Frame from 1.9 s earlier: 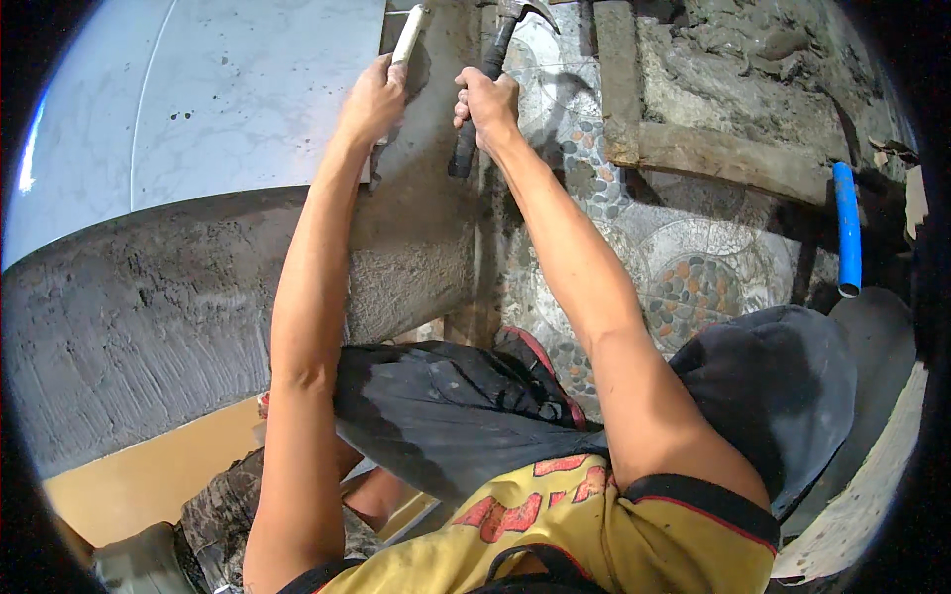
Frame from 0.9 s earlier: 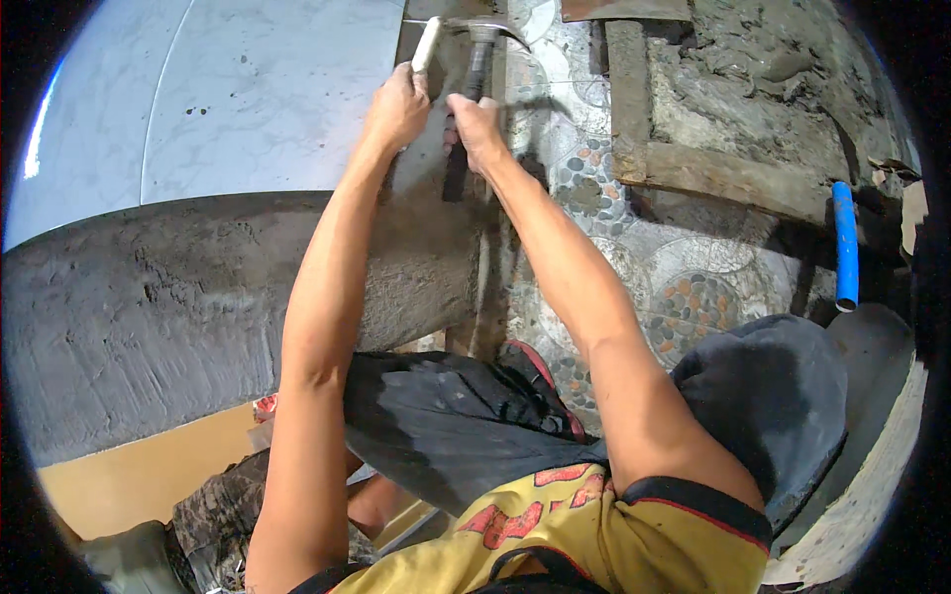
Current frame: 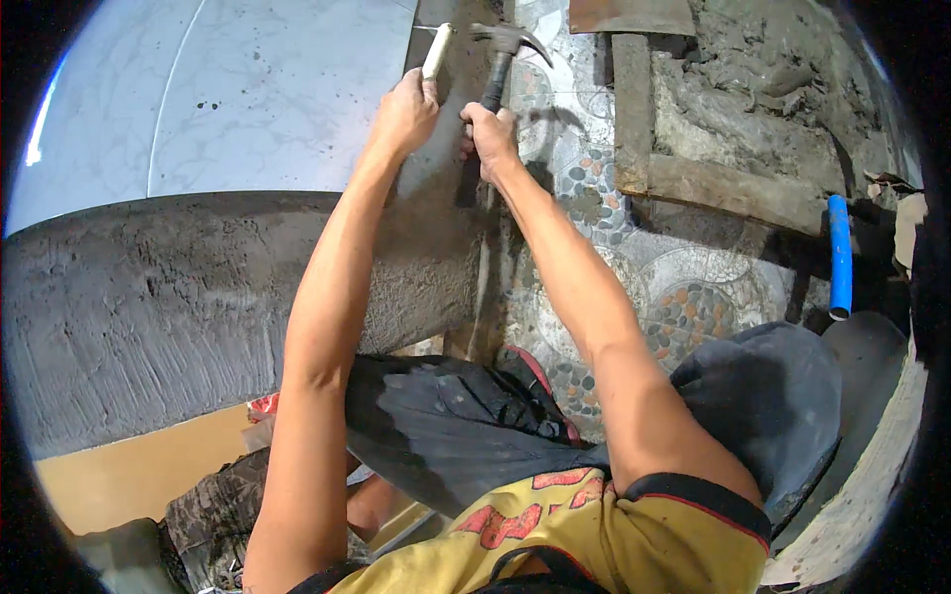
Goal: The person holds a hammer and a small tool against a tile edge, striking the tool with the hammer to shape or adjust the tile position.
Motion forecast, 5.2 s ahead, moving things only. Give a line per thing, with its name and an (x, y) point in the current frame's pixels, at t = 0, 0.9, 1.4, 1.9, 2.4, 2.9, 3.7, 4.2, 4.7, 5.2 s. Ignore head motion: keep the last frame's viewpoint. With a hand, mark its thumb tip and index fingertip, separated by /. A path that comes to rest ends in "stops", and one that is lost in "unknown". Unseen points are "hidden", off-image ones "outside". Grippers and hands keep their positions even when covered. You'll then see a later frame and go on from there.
claw hammer with black handle: (490, 101) (509, 96) (482, 100) (486, 97) (506, 99) (492, 101) (509, 111) (498, 108) (486, 103) (515, 99)
right hand: (467, 108)/(472, 120) (477, 96)/(485, 111) (454, 109)/(459, 123) (459, 102)/(465, 115) (473, 100)/(477, 115) (459, 105)/(460, 119) (479, 114)/(479, 126) (461, 107)/(464, 124) (462, 111)/(468, 122) (485, 100)/(489, 113)

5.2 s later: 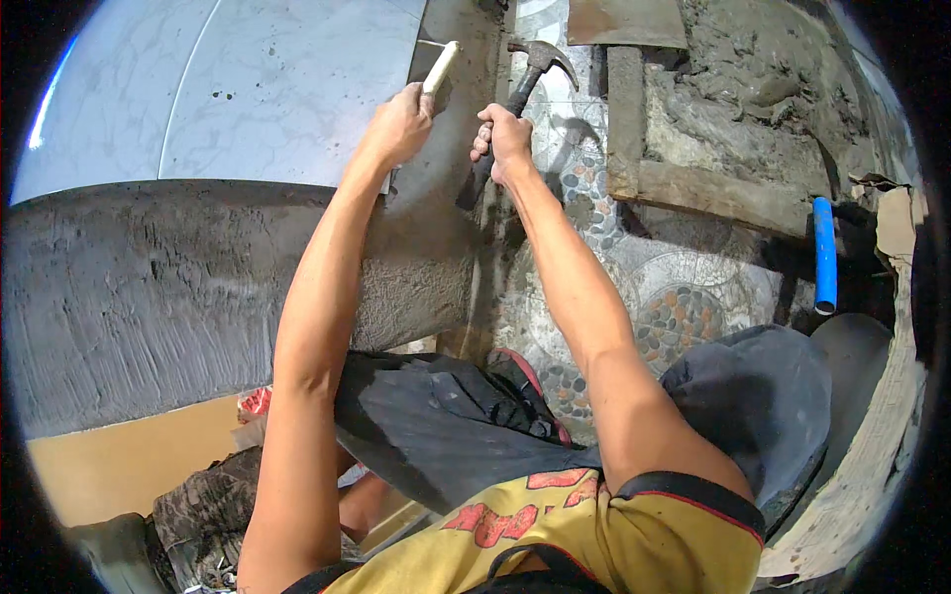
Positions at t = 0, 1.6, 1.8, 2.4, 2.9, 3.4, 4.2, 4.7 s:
claw hammer with black handle: (513, 107) (493, 115) (497, 114) (476, 120) (475, 118) (504, 114) (494, 119) (511, 122)
right hand: (484, 107)/(487, 119) (457, 117)/(460, 129) (467, 116)/(470, 127) (453, 124)/(457, 140) (451, 124)/(452, 136) (472, 117)/(474, 127) (464, 124)/(472, 134) (480, 124)/(485, 138)

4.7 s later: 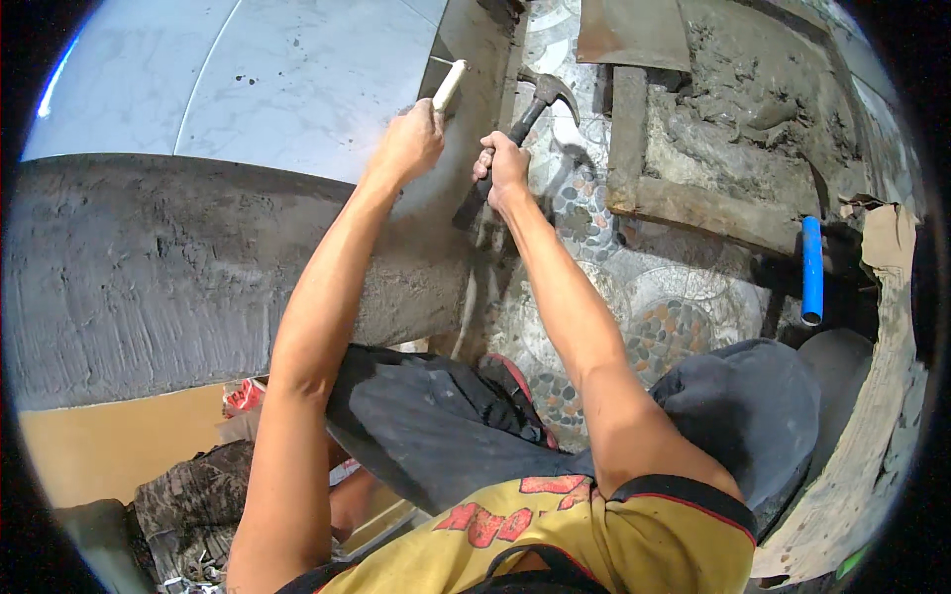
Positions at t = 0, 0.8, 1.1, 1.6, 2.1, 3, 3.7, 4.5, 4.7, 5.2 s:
claw hammer with black handle: (516, 134) (486, 125) (508, 124) (500, 130) (480, 135) (481, 138) (495, 133) (483, 127) (493, 135) (505, 144)
white stick tool with metal pin: (438, 104) (439, 99) (439, 100) (438, 101) (430, 109) (433, 111) (432, 101) (432, 103) (427, 129) (431, 111)
left hand: (441, 108)/(431, 111) (440, 104)/(432, 109) (440, 105)/(431, 110) (440, 103)/(432, 109) (429, 109)/(421, 114) (436, 115)/(427, 116) (434, 101)/(433, 103) (431, 104)/(424, 106) (430, 132)/(425, 144) (432, 111)/(427, 108)
right hand: (485, 134)/(489, 147) (461, 132)/(470, 145) (481, 126)/(481, 137) (472, 131)/(477, 144) (457, 140)/(459, 152) (454, 143)/(451, 153) (466, 138)/(469, 149) (455, 134)/(462, 145) (465, 137)/(475, 150) (477, 140)/(479, 157)

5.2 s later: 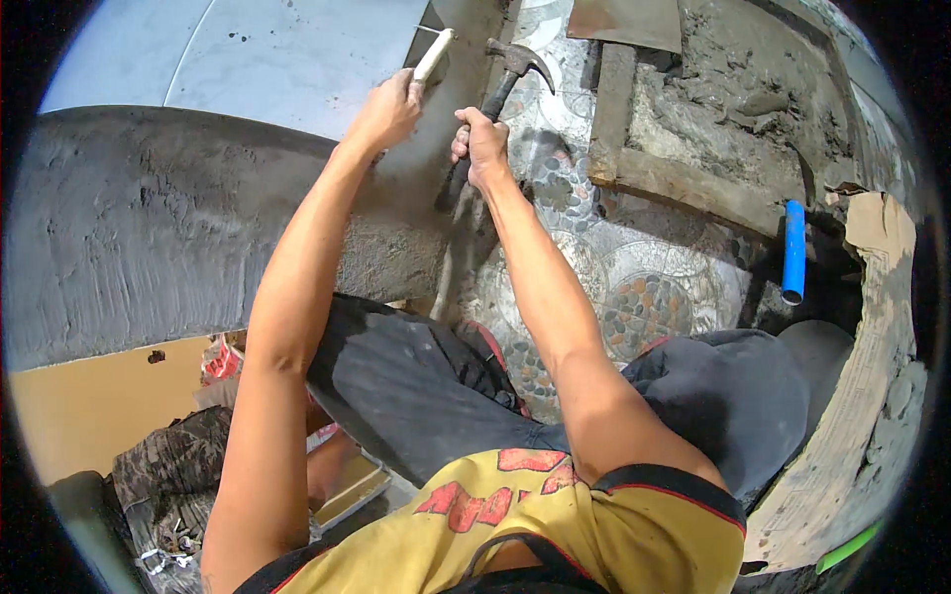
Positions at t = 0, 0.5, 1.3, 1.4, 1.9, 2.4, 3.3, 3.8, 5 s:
claw hammer with black handle: (490, 111) (492, 117) (467, 100) (473, 97) (491, 107) (469, 98) (464, 111) (482, 112) (482, 104)
right hand: (463, 106)/(464, 123) (464, 115)/(460, 125) (446, 100)/(446, 113) (444, 102)/(447, 114) (463, 106)/(464, 118) (447, 103)/(452, 114) (443, 111)/(444, 124) (453, 116)/(457, 128) (455, 105)/(456, 115)

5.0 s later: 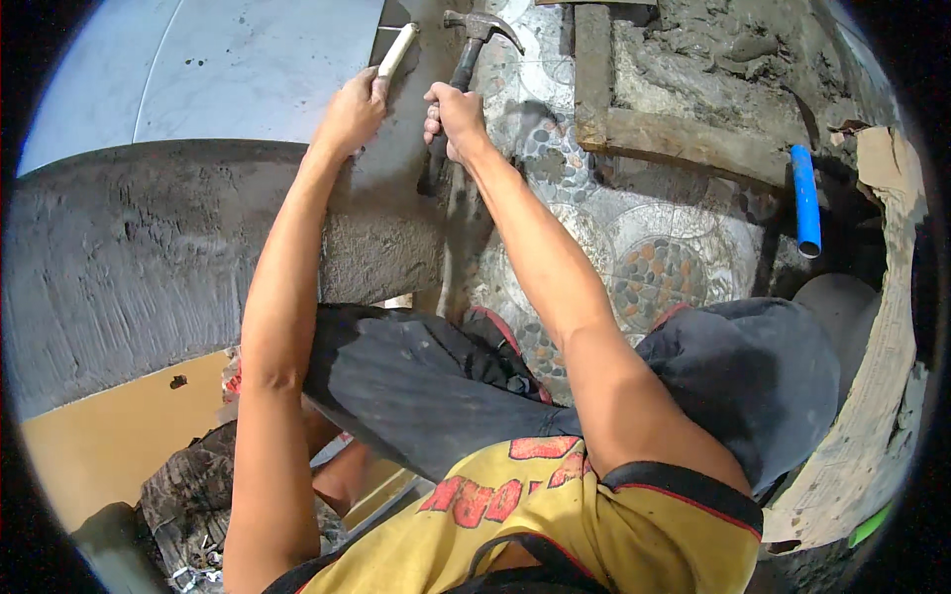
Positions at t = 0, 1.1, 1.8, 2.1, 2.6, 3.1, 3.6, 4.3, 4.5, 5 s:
claw hammer with black handle: (458, 85) (457, 98) (440, 103) (440, 97) (468, 102) (452, 111) (455, 110) (430, 111) (438, 107) (454, 110)
white stick tool with metal pin: (383, 73) (385, 85) (375, 85) (386, 76) (379, 78) (380, 86) (378, 91) (379, 88) (386, 84) (377, 91)
left hand: (381, 74)/(381, 70) (384, 89)/(378, 79) (373, 85)/(370, 76) (388, 77)/(388, 78) (379, 69)/(391, 74) (387, 73)/(397, 79) (383, 81)/(392, 90) (388, 76)/(396, 87) (396, 71)/(403, 78) (383, 78)/(393, 82)
right hand: (430, 89)/(433, 99) (430, 104)/(429, 116) (412, 116)/(415, 128) (420, 104)/(420, 116) (440, 106)/(445, 117) (425, 115)/(430, 128) (428, 113)/(433, 124) (413, 112)/(411, 125) (415, 108)/(415, 121) (429, 112)/(434, 121)

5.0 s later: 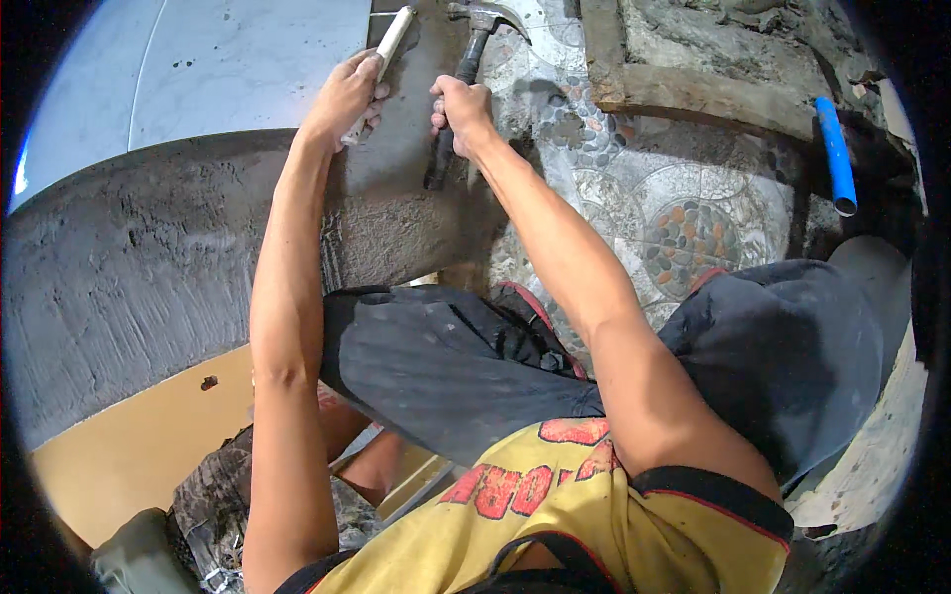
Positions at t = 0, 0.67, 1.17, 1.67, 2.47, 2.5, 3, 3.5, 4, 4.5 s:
claw hammer with black handle: (462, 79) (443, 74) (459, 84) (453, 91) (472, 84) (472, 84) (469, 83) (453, 84) (464, 80) (466, 84)
left hand: (382, 53)/(394, 57) (382, 51)/(394, 55) (389, 62)/(394, 63) (384, 55)/(393, 55) (380, 67)/(390, 63) (380, 68)/(391, 65) (384, 66)/(393, 64) (386, 59)/(392, 55) (389, 72)/(395, 61) (388, 68)/(392, 57)
right hand: (436, 83)/(442, 92) (420, 79)/(426, 91) (432, 88)/(437, 99) (424, 87)/(426, 101) (444, 89)/(444, 100) (445, 88)/(445, 98) (438, 85)/(441, 98) (425, 86)/(427, 105) (436, 87)/(439, 98) (436, 89)/(441, 101)

